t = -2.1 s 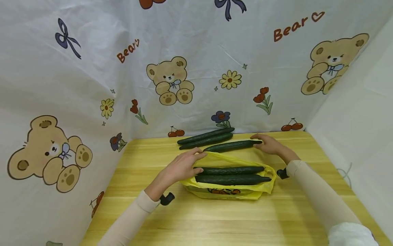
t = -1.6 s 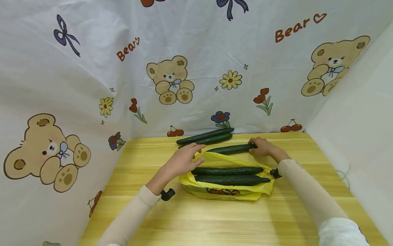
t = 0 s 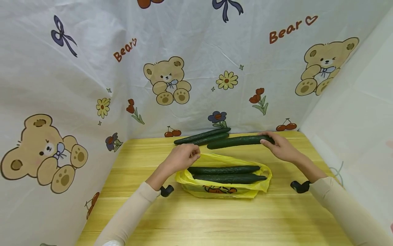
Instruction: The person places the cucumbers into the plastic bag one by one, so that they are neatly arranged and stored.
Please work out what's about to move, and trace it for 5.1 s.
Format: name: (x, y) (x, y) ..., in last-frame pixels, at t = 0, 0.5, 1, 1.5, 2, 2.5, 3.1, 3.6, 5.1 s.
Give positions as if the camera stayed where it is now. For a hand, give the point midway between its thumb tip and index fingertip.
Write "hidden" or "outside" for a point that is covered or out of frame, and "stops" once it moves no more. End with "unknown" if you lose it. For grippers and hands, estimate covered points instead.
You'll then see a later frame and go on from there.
curved dark green cucumber: (241, 141) (248, 146) (241, 149) (223, 163) (220, 170) (224, 169) stops
left hand: (202, 158) (201, 156) (200, 154) (200, 154) (200, 154) (200, 155) (205, 156) (207, 148) (202, 152)
right hand: (263, 138) (273, 144) (267, 148) (244, 159) (240, 163) (242, 157) (245, 152) (243, 141) (222, 139)

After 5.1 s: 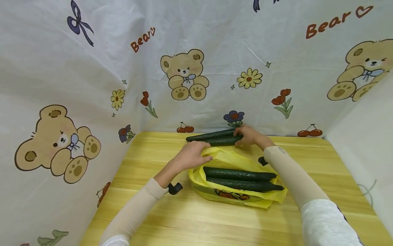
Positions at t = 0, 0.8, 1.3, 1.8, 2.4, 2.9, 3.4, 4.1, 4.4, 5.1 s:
thick dark green cucumber: (219, 142) (234, 142) (259, 144) (266, 164) (241, 174) (238, 177) stops
right hand: (238, 141) (254, 141) (283, 146) (298, 167) (263, 174) (257, 177) (259, 171) (260, 163) (257, 155) (249, 137)

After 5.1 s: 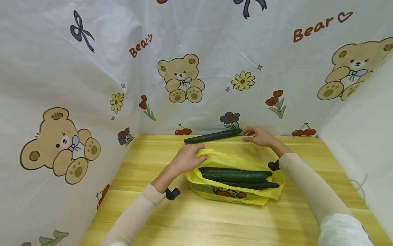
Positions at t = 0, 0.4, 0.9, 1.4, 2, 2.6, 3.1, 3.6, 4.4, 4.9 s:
long slender dark green cucumber: (214, 136) (214, 136) (218, 144) (220, 143) (254, 147) (277, 156) (281, 153) (281, 165) (243, 171) (242, 177)
left hand: (209, 157) (209, 157) (210, 157) (210, 154) (200, 164) (202, 173) (198, 174) (197, 173) (198, 166) (200, 162)
right hand: (244, 137) (239, 134) (239, 140) (242, 142) (279, 147) (302, 160) (307, 154) (314, 165) (265, 167) (262, 178)

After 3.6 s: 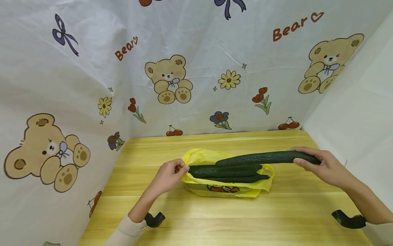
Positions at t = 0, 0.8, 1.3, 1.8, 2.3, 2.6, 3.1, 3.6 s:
long slender dark green cucumber: (268, 158) (233, 167) (233, 172) (233, 174) (242, 183) (242, 183) hidden hidden
left hand: (189, 172) (190, 165) (192, 161) (190, 158) (191, 157) (191, 157) (190, 156) (189, 145)
right hand: (298, 156) (254, 162) (251, 172) (249, 178) (268, 182) (268, 193) (287, 187) (296, 149)

